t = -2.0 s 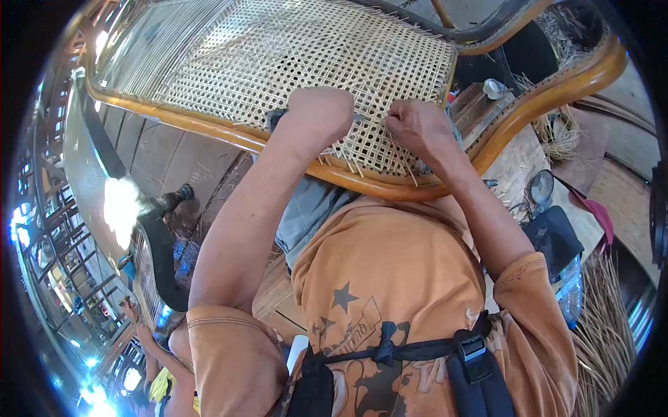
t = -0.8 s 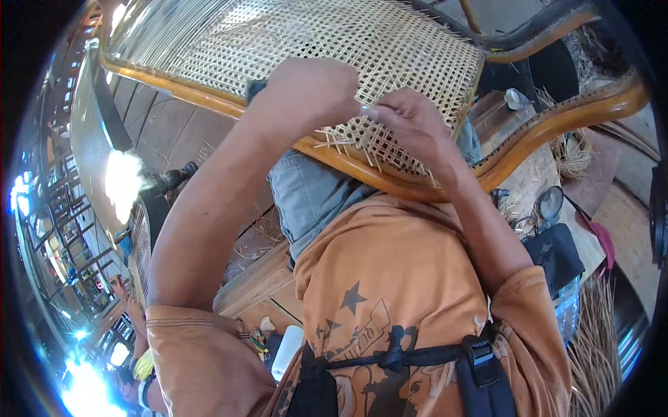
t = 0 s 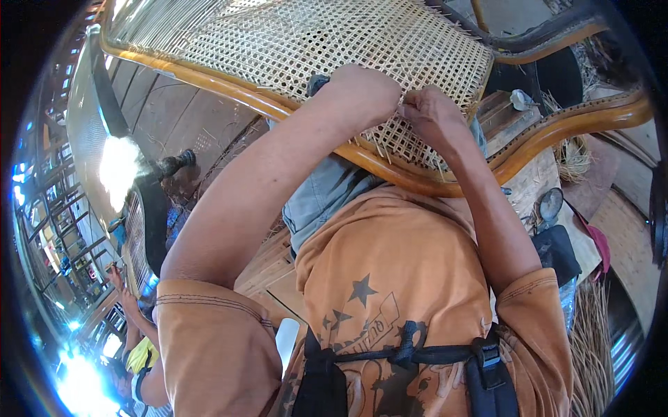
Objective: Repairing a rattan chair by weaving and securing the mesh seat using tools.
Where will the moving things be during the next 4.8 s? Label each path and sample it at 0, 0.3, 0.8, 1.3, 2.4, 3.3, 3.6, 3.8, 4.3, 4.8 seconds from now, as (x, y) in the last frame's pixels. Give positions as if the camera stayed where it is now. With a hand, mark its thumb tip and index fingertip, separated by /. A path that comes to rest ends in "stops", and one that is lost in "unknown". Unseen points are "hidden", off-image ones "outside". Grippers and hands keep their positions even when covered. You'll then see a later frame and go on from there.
small knife with dark wrapped handle: (339, 92) (331, 72) (369, 98) (346, 99) (348, 108) (323, 121) (263, 112) (387, 155) (429, 176) (422, 180)
thin rattan strand: hidden hidden hidden (408, 86) (407, 90) (405, 110) hidden hidden hidden hidden
left hand: (380, 107)/(375, 103) (370, 94)/(365, 84) (386, 106)/(376, 99) (358, 107)/(340, 108) (373, 114)/(363, 117) (338, 127)/(321, 132) (304, 86)/(325, 104) (390, 126)/(400, 133) (383, 137)/(386, 128) (382, 140)/(390, 130)
right hand: (406, 109)/(408, 109) (406, 103)/(408, 100) (407, 108)/(407, 103) (426, 98)/(428, 95) (420, 105)/(419, 101) (449, 119)/(448, 113) (400, 159)/(396, 150) (390, 170)/(379, 168) (422, 155)/(417, 166) (419, 159)/(414, 171)

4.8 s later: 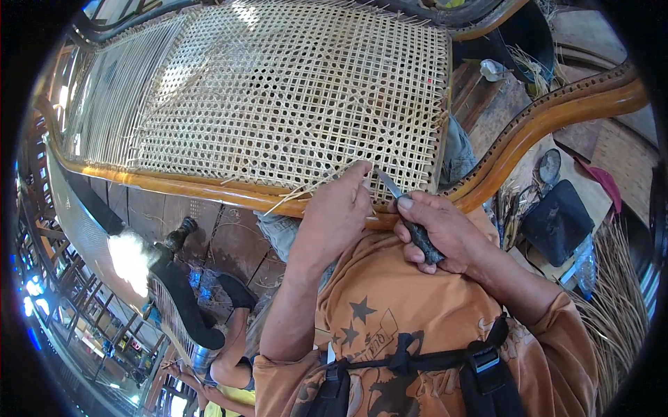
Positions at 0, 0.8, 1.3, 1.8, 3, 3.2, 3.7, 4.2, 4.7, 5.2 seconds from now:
small knife with dark wrapped handle: (411, 221) (431, 194) (442, 177) (428, 154) (252, 239) (287, 190) (294, 146) (286, 165) (293, 156) (289, 149)
thin rattan strand: hidden hidden hidden hidden hidden (346, 142) hidden hidden hidden (366, 143)
left hand: (361, 187)/(366, 168) (361, 212)/(364, 201) (366, 216)/(368, 200) (393, 207)/(382, 191) (236, 236)/(265, 220) (305, 181)/(293, 181) (332, 160)/(329, 155) (335, 163)/(327, 158) (337, 159)/(330, 155) (332, 160)/(328, 153)

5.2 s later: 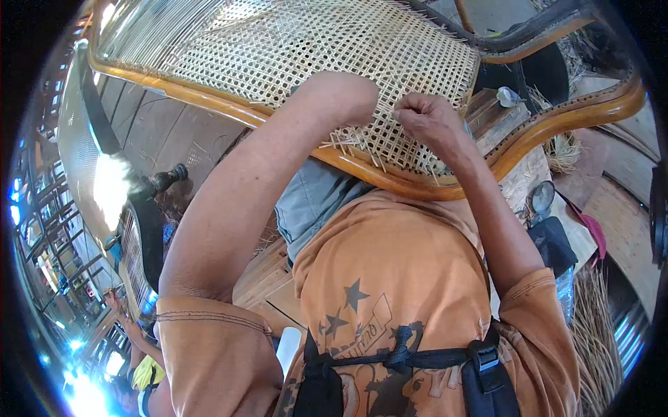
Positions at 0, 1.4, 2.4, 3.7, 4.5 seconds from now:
small knife with dark wrapped handle: (318, 99) (315, 90) (299, 105) (292, 105) (303, 114)
thin rattan strand: (388, 113) hidden (386, 120) (373, 119) hidden
left hand: (353, 119)/(350, 114) (353, 114)/(348, 109) (344, 110)/(335, 108) (337, 115)/(329, 114) (347, 126)/(342, 126)
right hand: (396, 112)/(395, 118) (395, 120)/(399, 116) (403, 127)/(404, 127) (382, 122)/(386, 125) (383, 124)/(387, 130)

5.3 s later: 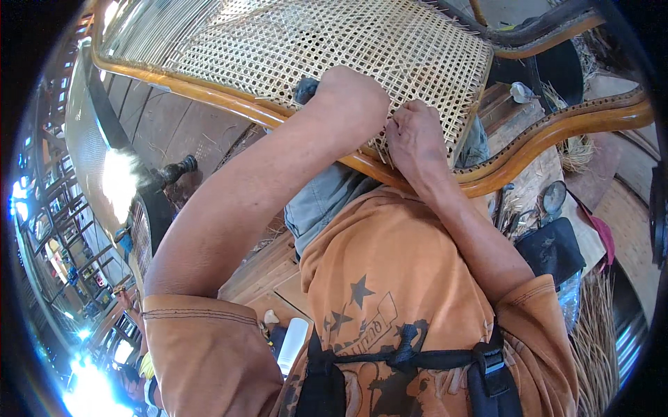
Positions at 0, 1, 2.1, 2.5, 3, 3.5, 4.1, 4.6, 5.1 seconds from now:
small knife with dark wrapped handle: (324, 98) (279, 107) (399, 107) (436, 104) (447, 88) (445, 87) (440, 82) (417, 70) (417, 69)
left hand: (361, 113)/(355, 112) (329, 109)/(304, 105) (420, 68)/(409, 92) (343, 117)/(340, 111) (353, 110)/(346, 112) (353, 108)/(344, 112) (354, 108)/(345, 111) (356, 110)/(344, 110) (360, 109)/(347, 112)
right hand: (394, 125)/(395, 127) (388, 123)/(384, 110) (415, 84)/(389, 87) (419, 108)/(415, 106) (410, 105)/(413, 104) (405, 106)/(408, 105) (406, 103)/(409, 104) (390, 107)/(398, 99) (390, 112)/(398, 102)

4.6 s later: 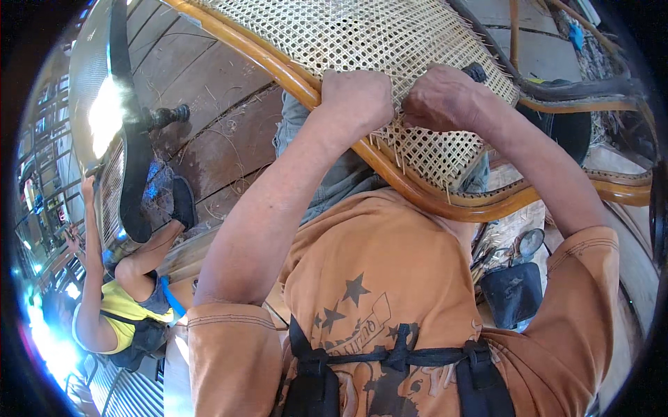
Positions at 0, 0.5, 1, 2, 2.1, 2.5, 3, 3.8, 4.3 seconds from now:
small knife with dark wrapped handle: (453, 89) (453, 88) (455, 91) (432, 132) (429, 127) (432, 119) (455, 122) (444, 144) (463, 113)
thin rattan strand: hidden hidden hidden hidden hidden hidden (414, 78) (403, 91) (401, 80)
right hand: (415, 113)/(425, 109) (415, 119)/(424, 111) (415, 118)/(429, 111) (411, 132)/(408, 121) (412, 131)/(407, 120) (412, 121)/(411, 112) (432, 117)/(438, 114) (425, 142)/(430, 147) (428, 116)/(434, 112)

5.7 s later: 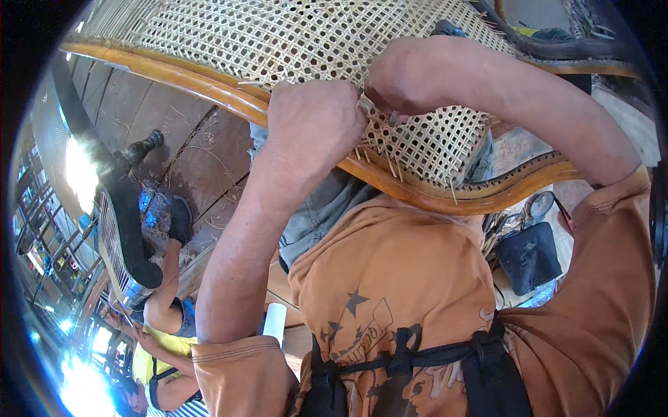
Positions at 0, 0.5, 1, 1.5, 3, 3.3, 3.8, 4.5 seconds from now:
small knife with dark wrapped handle: (423, 52) (479, 97) (432, 137) (441, 131) (244, 161) (284, 100) (312, 79) (291, 100)
thin rattan strand: hidden (398, 62) (381, 114) (385, 117) (345, 116) (372, 100) hidden hidden
left hand: (348, 110)/(338, 116) (348, 115)/(328, 118) (357, 120)/(330, 117) (367, 121)/(349, 120) (248, 168)/(258, 161) (319, 102)/(296, 97) (357, 109)/(347, 105) (351, 112)/(339, 109)
right hand: (402, 111)/(395, 107) (450, 90)/(462, 92) (403, 116)/(416, 124) (402, 117)/(417, 124) (358, 120)/(352, 113) (380, 107)/(386, 111) (395, 123)/(405, 130) (388, 114)/(390, 111)

